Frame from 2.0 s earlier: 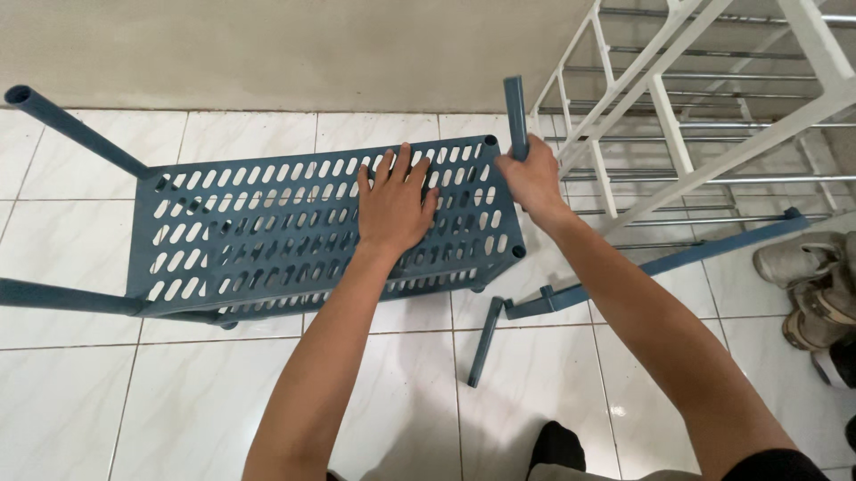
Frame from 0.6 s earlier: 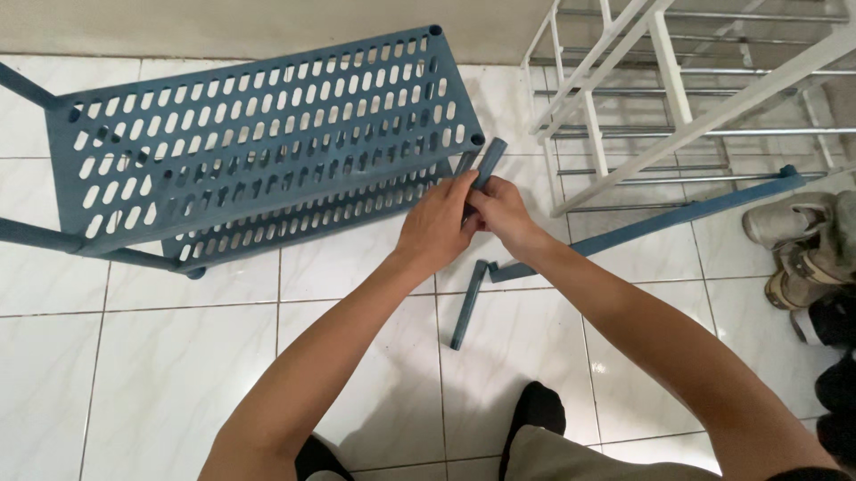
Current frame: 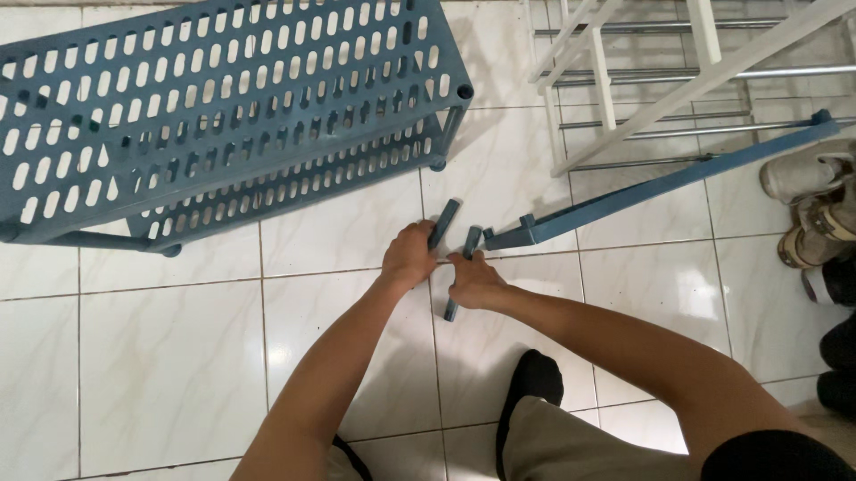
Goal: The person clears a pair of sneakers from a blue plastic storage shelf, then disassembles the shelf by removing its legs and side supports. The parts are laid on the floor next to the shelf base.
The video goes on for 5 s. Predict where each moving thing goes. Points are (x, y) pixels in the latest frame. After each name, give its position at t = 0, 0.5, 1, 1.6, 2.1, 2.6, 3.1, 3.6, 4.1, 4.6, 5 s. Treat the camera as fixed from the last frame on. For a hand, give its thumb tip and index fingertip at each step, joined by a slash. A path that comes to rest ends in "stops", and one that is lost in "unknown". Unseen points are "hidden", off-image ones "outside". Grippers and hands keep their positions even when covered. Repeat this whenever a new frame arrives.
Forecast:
short blue plastic tube: (437, 234) (448, 237) (459, 232) (426, 248) stops
short blue plastic tube: (461, 273) (459, 245) (470, 235) (438, 252) stops
short blue plastic tube: outside outside outside outside outside outside outside outside outside (22, 168) outside
left hand: (431, 252)/(431, 227) (443, 252)/(442, 232) (443, 232)/(451, 217) (343, 168)/(342, 120) (304, 159)/(322, 124) (345, 181)/(352, 131) (84, 142)/(52, 107) (46, 216)/(46, 159) (43, 198)/(27, 189) (79, 188)/(60, 160) (79, 180)/(37, 172)
right hand: (457, 288)/(456, 256) (450, 260)/(460, 224) (457, 246)/(463, 216) (415, 147)/(391, 114) (436, 141)/(406, 114) (444, 129)/(416, 93) (206, 151)/(165, 115) (130, 232)/(123, 183) (138, 224)/(122, 184) (147, 209)/(129, 168) (145, 213)/(131, 169)

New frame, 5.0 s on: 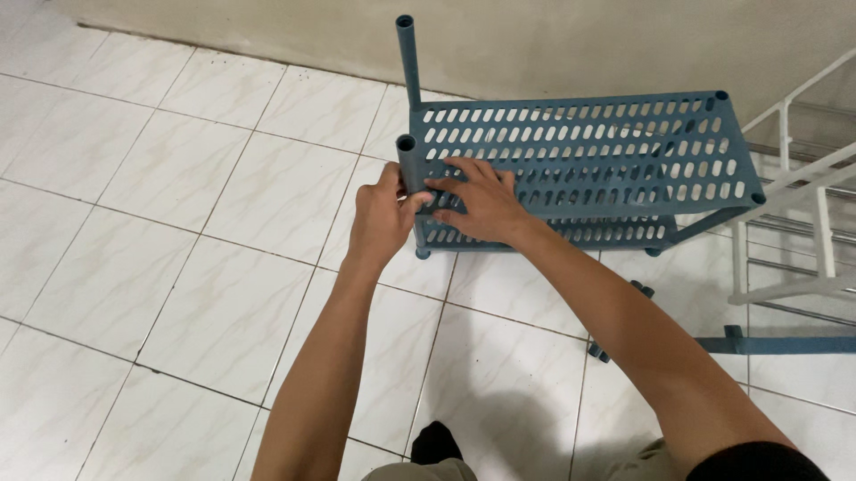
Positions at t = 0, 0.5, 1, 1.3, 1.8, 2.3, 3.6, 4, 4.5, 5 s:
short blue plastic tube: (412, 171) (409, 175) (452, 152) (543, 129) (655, 241) (614, 293) (593, 294) stops
left hand: (432, 192)/(411, 181) (421, 197)/(415, 180) (450, 183)/(432, 172) (536, 155)/(518, 161) (638, 266)/(622, 263) (611, 305)/(602, 298) (607, 237)/(623, 220) (525, 227)/(550, 194) (522, 225)/(550, 202) (526, 231)/(554, 211)
right hand: (434, 222)/(433, 190) (434, 222)/(427, 189) (485, 191)/(481, 176) (556, 190)/(552, 181) (613, 307)/(611, 289) (647, 364)/(637, 330) (641, 245)/(635, 224) (625, 221)/(617, 196) (630, 231)/(621, 210) (618, 240)/(630, 225)

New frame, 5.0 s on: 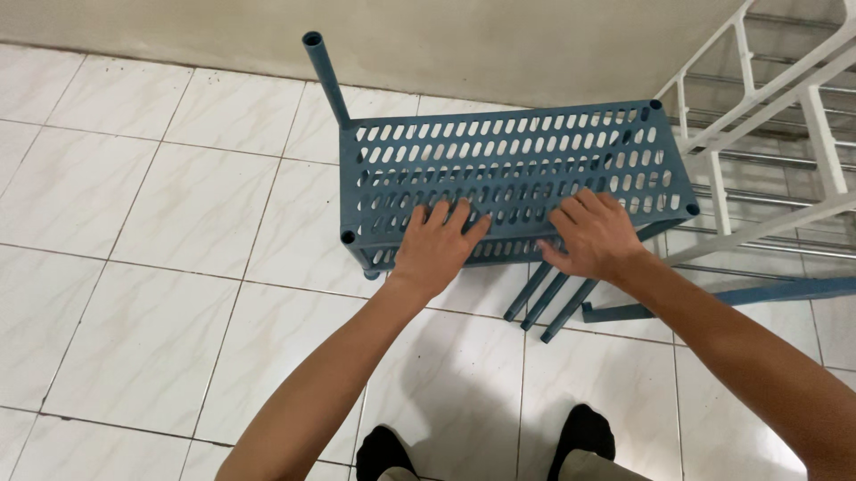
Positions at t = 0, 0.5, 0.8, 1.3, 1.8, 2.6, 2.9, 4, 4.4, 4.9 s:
short blue plastic tube: (329, 81) (329, 81) (329, 81) (330, 82) (331, 81) (332, 81) (327, 79) (331, 84) (322, 81) (287, 91)
blue perforated plastic shelf: (512, 174) (512, 174) (512, 174) (512, 174) (512, 174) (512, 174) (494, 161) (496, 158) (497, 160) (501, 163)
left hand: (460, 239)/(485, 216) (401, 176)/(408, 154) (337, 144)/(320, 117) (343, 116)/(330, 88) (341, 116)/(338, 97) (345, 118)/(335, 96) (339, 112)/(341, 91) (352, 119)/(340, 110) (344, 89)/(324, 96) (337, 128)/(331, 124)
right hand: (549, 240)/(559, 224) (466, 198)/(468, 171) (392, 176)/(393, 131) (363, 176)/(364, 136) (362, 176)/(359, 133) (359, 178)/(359, 135) (359, 175)/(357, 134) (359, 176)/(357, 134) (361, 176)/(361, 137) (369, 166)/(360, 126)

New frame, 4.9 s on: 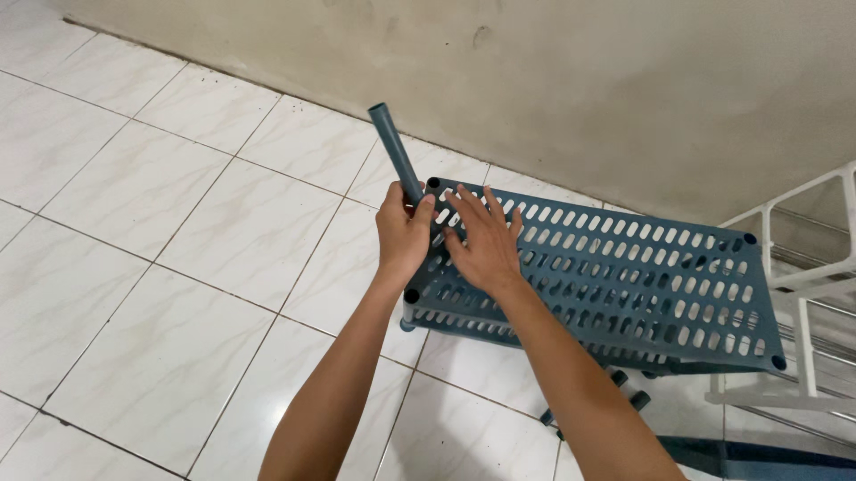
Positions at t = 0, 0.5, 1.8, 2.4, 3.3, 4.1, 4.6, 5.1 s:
short blue plastic tube: (399, 158) (549, 236) (585, 374) (580, 374) (574, 378) stops
blue perforated plastic shelf: (593, 271) (629, 284) (629, 284) (629, 284) (629, 284) (629, 284) (629, 284) (612, 273)
short blue plastic tube: hidden hidden (715, 357) (715, 357) (715, 357) (672, 356) (655, 349) (652, 345)
left hand: (430, 195)/(424, 189) (538, 268)/(524, 248) (577, 389)/(575, 366) (570, 388)/(572, 369) (595, 331)/(627, 311) (556, 312)/(585, 283) (625, 338)/(657, 312) (652, 322)/(707, 309)
right hand: (448, 234)/(448, 195) (603, 337)/(598, 300) (589, 447)/(591, 402) (593, 446)/(589, 404) (659, 363)/(684, 352) (679, 348)/(693, 333) (653, 335)/(666, 321) (633, 320)/(635, 319)

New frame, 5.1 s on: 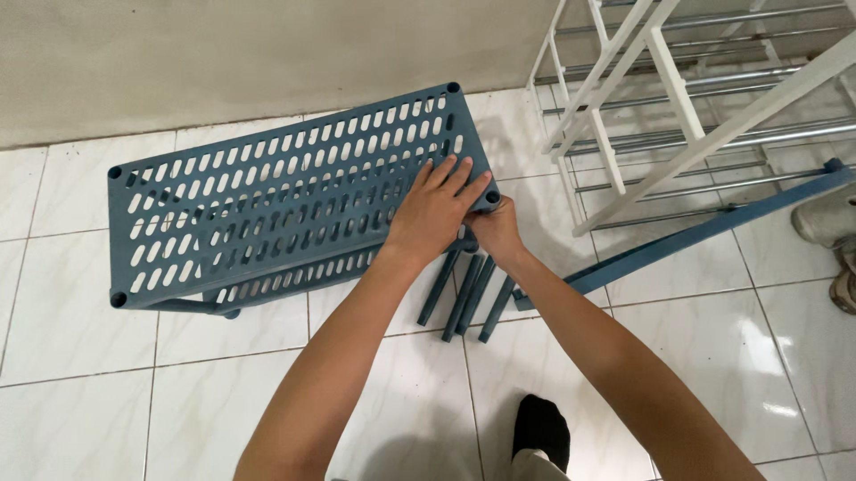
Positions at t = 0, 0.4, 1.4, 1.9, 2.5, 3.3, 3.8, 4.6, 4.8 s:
blue perforated plastic shelf: (297, 196) (290, 190) (281, 196) (289, 193) (285, 194) (285, 196) stops
short blue plastic tube: (480, 227) (476, 223) (472, 224) (475, 223) (473, 225) (469, 221) (468, 217) stops
right hand: (461, 213)/(462, 211) (462, 221)/(458, 215) (464, 232)/(454, 212) (463, 200)/(461, 200) (467, 203)/(461, 207) (458, 211)/(459, 203) (457, 221)/(451, 209) (456, 199)/(455, 204) (453, 211)/(451, 203)

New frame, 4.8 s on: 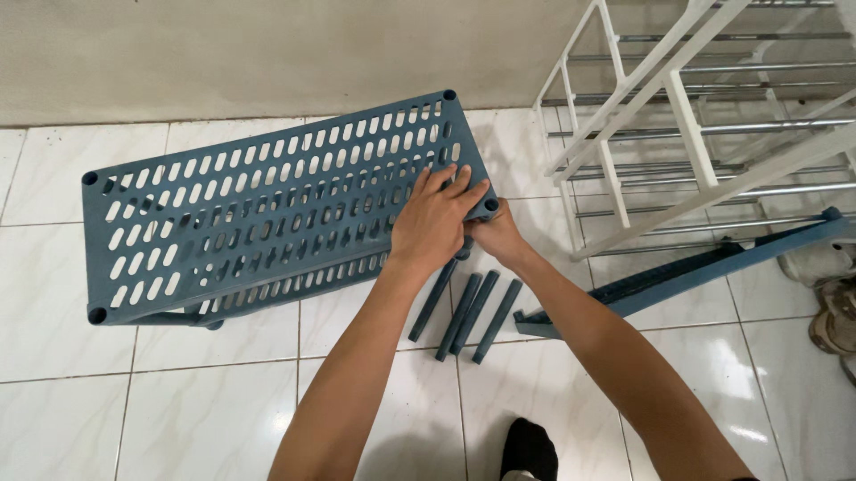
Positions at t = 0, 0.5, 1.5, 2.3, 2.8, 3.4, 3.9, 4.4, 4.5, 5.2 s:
blue perforated plastic shelf: (285, 208) (290, 208) (286, 212) (291, 217) (300, 219) (333, 195) (370, 185) (352, 191) stops
short blue plastic tube: (475, 231) (478, 230) (478, 235) (475, 244) (462, 244) stops
left hand: (456, 224)/(484, 184) (457, 221)/(486, 184) (449, 221)/(483, 185) (448, 242)/(464, 204) (320, 284)/(311, 234) (322, 287)/(300, 244) (248, 290)/(202, 261) (274, 294)/(273, 292) (275, 292)/(275, 291) (267, 294)/(270, 300)
right hand: (460, 225)/(458, 216) (460, 221)/(474, 204) (474, 247)/(490, 231) (497, 224)/(488, 175) (361, 295)/(334, 257) (376, 261)/(343, 236) (392, 253)/(373, 227) (256, 301)/(197, 285) (256, 302)/(197, 292) (274, 291)/(212, 289)

